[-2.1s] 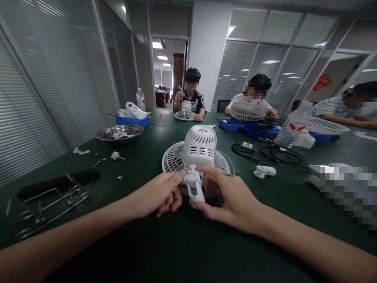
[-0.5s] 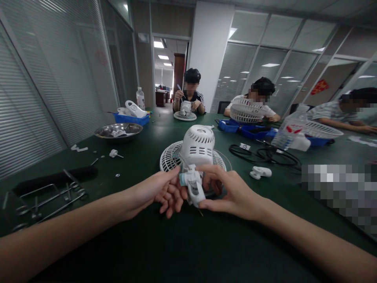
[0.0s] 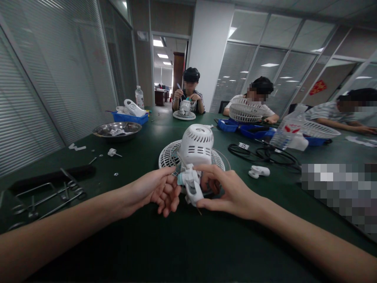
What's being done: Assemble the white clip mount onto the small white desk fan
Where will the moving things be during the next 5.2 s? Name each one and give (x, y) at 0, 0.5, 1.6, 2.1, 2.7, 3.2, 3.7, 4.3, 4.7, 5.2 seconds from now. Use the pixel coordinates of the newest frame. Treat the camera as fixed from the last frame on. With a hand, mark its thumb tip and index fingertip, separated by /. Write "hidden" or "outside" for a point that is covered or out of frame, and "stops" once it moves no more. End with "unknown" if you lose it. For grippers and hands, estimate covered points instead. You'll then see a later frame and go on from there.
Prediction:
left hand: (177, 167)/(177, 198) (179, 171)/(176, 195) (187, 173)/(186, 187) (187, 171)/(186, 177) (188, 194)/(189, 180) (187, 169)/(189, 186) (190, 177)/(187, 178) (191, 181)/(188, 173) (189, 186)/(189, 176) (185, 171)/(185, 173)
right hand: (200, 208)/(194, 172) (199, 207)/(193, 172) (200, 208)/(198, 170) (200, 209)/(197, 172) (200, 211)/(197, 173) (199, 209)/(196, 172) (199, 208)/(197, 171) (199, 206)/(198, 171) (200, 210)/(198, 172) (202, 190)/(197, 173)

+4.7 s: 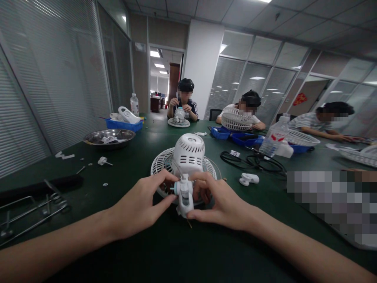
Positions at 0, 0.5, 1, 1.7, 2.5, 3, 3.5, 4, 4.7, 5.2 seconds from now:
white plastic mount bracket: (186, 197) (186, 198) (185, 198) (184, 202) (183, 202) (184, 202) (186, 181) (184, 184) (187, 203) (186, 203)
left hand: (180, 196)/(180, 185) (176, 180)/(177, 182) (181, 181)/(176, 196) (177, 181)/(176, 202) (178, 181)/(178, 187) (180, 190)/(177, 190) (178, 194)/(181, 189) (178, 192)/(182, 189) (180, 186)/(178, 187) (178, 183)/(177, 186)
right hand: (190, 220)/(189, 182) (193, 199)/(189, 182) (197, 194)/(189, 181) (193, 197)/(186, 183) (194, 196)/(186, 183) (195, 196)/(187, 186) (194, 194)/(191, 184) (194, 194)/(191, 184) (193, 207)/(186, 188) (194, 233)/(186, 185)

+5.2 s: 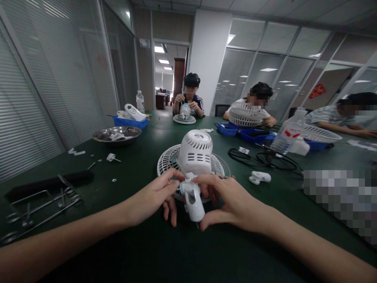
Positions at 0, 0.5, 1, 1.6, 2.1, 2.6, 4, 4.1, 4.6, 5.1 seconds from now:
white plastic mount bracket: (194, 201) (192, 198) (192, 196) (189, 199) (186, 197) (188, 199) (188, 198) (188, 198) (190, 196) (188, 187)
teal tightening knob: (180, 187) (180, 186) (180, 184) (176, 186) (175, 182) (174, 184) (177, 183) (177, 183) (178, 182) (178, 174)
left hand: (184, 180)/(183, 184) (184, 175)/(183, 205) (174, 184)/(180, 184) (190, 191)/(178, 193) (190, 191)/(182, 182) (191, 195)/(186, 183) (190, 186)/(176, 186) (189, 187)/(174, 188) (181, 191)/(176, 194) (182, 211)/(180, 221)
right hand: (202, 233)/(194, 183) (199, 223)/(192, 179) (197, 220)/(189, 175) (194, 221)/(183, 178) (207, 216)/(186, 176) (199, 224)/(185, 177) (199, 219)/(185, 181) (199, 219)/(186, 181) (194, 218)/(189, 178) (192, 206)/(192, 170)

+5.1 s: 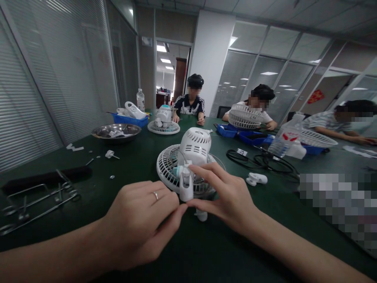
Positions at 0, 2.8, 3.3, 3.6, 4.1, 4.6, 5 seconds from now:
small white desk fan: (193, 157) hidden (190, 113) stops
white desk fan with teal blades: (164, 121) (164, 121) (164, 121) (160, 120) (160, 120) (171, 126) (181, 131)
bolt with white knob: (201, 215) (197, 226) (197, 226) hidden hidden hidden hidden
round teal motor cap: (166, 107) (166, 107) (166, 107) (162, 106) (163, 106) (175, 109) (186, 112)
left hand: (180, 208)/(178, 217) (196, 245)/(203, 235) (192, 247)/(205, 238) (192, 245)/(205, 237) (176, 194)/(173, 190) (161, 178)/(165, 157) (164, 175)/(165, 158)

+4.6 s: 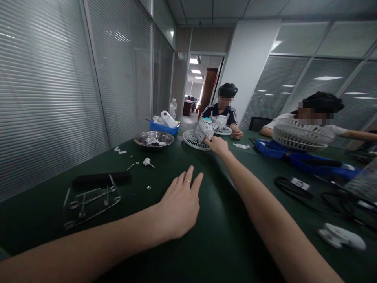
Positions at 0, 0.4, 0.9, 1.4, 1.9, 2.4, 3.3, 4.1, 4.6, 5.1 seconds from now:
white desk fan with teal blades: (205, 139) (216, 146) (236, 171) (240, 198) (243, 207) (247, 211) (230, 199) (238, 203) (242, 198) (242, 198)
white plastic mount bracket: (342, 237) (342, 237) (342, 237) (342, 237) (342, 237) (342, 237) (342, 237) (342, 237) (342, 237) (330, 246)
bolt with white knob: hidden hidden hidden hidden hidden (190, 174) hidden (191, 169) outside outside
round teal motor cap: (212, 122) (225, 126) (252, 143) (259, 162) (254, 162) (258, 164) hidden hidden hidden hidden
left hand: (199, 203)/(202, 177) (203, 201)/(201, 178) (201, 202)/(198, 183) (171, 181)/(179, 173) (175, 176)/(179, 173) (210, 178)/(195, 178) unknown

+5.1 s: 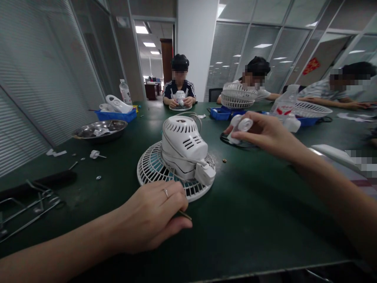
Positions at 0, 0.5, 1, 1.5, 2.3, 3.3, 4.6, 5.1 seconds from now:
white desk fan with teal blades: (180, 156) (180, 156) (180, 156) (175, 151) stops
white plastic mount bracket: (234, 165) (194, 181) (191, 179) (179, 187) (174, 196) (181, 196) (170, 198) (169, 198)
bolt with white knob: (184, 214) (169, 189) (177, 193) (174, 185) (159, 184) (167, 188) (166, 176) (170, 182)
left hand: (184, 216)/(180, 217) (182, 185)/(177, 191) (192, 193)/(185, 198) (172, 188)/(176, 189) (165, 181)/(165, 179) (169, 196)/(175, 178) (169, 171)/(169, 174) (177, 190)/(161, 190)

